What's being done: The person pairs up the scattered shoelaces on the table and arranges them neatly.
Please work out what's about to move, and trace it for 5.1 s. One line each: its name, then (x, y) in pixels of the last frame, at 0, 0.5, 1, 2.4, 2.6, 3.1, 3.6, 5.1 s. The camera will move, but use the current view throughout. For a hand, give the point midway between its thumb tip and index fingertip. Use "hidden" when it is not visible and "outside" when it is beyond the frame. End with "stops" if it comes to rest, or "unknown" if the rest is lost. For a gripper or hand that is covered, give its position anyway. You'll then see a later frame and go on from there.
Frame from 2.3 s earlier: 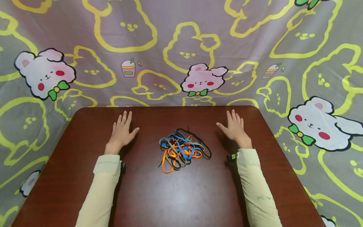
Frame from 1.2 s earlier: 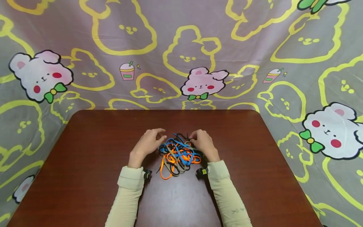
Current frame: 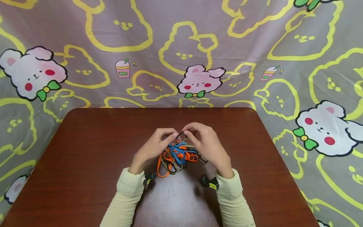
black shoelace: (179, 134) (175, 133) (173, 132) (160, 127) (161, 127) (161, 124) (162, 124) (171, 125)
left hand: (178, 138) (173, 138) (170, 136) (152, 129) (150, 129) (144, 127) (140, 126) (108, 122)
right hand: (183, 133) (191, 131) (200, 127) (226, 117) (228, 117) (234, 116) (239, 115) (258, 116)

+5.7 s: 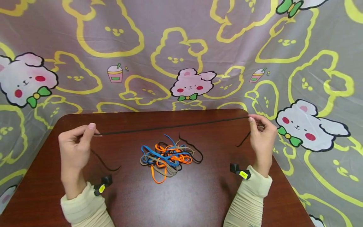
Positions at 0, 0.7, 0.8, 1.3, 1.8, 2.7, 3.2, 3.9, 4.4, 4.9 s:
left hand: (94, 131) (86, 133) (86, 133) (84, 133) (76, 130) (60, 127) (53, 127) (41, 128) (43, 133) (44, 135)
right hand: (250, 116) (251, 114) (252, 114) (259, 116) (265, 118) (268, 123) (268, 124) (269, 123) (265, 125) (264, 124)

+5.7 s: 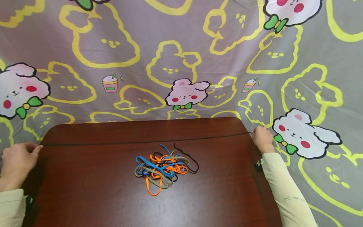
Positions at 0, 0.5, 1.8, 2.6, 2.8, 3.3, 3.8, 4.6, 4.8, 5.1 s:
black shoelace: (154, 142) (153, 135) (153, 137) (156, 127) (156, 128) (156, 128) (154, 138) stops
left hand: (34, 149) (39, 143) unknown
right hand: (255, 135) (252, 130) (243, 132) (246, 128) (246, 128) (245, 129) (234, 127) (183, 154) (182, 154) (179, 144)

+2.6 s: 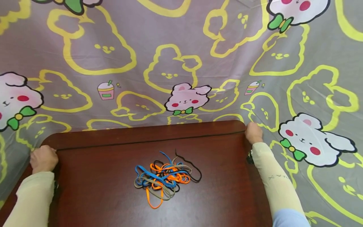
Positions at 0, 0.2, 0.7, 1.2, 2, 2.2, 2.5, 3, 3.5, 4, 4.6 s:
black shoelace: (154, 141) (154, 141) (154, 142) (151, 155) stops
black shoelace: (188, 162) (188, 162) (188, 162) (188, 162) (184, 159) (183, 160) (184, 162) (181, 164) (178, 148) (171, 145) (167, 144)
left hand: (49, 153) (50, 153) (49, 152) (62, 142) (134, 149) (141, 146) (150, 150) (175, 156) (177, 153) (167, 151) (159, 149)
right hand: (249, 131) (249, 132) (249, 133) (237, 131) (184, 161) (183, 161) (180, 151) (178, 146) (183, 144) (190, 144) (199, 142)

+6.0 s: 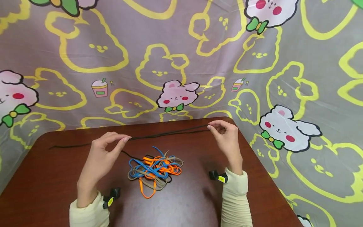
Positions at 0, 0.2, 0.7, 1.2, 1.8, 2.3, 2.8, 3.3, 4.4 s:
black shoelace: (145, 137) (141, 137) (140, 137) (137, 137) (137, 135) (139, 134) (134, 134) (135, 136) (139, 139)
left hand: (127, 139) (124, 140) (120, 142) (117, 143) (113, 143) (103, 143) (91, 143) (72, 148) (39, 154)
right hand: (208, 126) (210, 125) (215, 124) (216, 122) (224, 120) (233, 119) (232, 117) (236, 117) (241, 122)

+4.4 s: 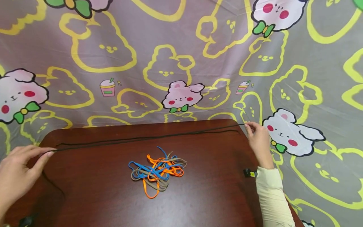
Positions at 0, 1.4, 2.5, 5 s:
black shoelace: (145, 139) (147, 150) (150, 152) (151, 144)
left hand: (50, 150) (32, 161) (42, 160) (52, 156)
right hand: (246, 124) (249, 137) (251, 142) (243, 136)

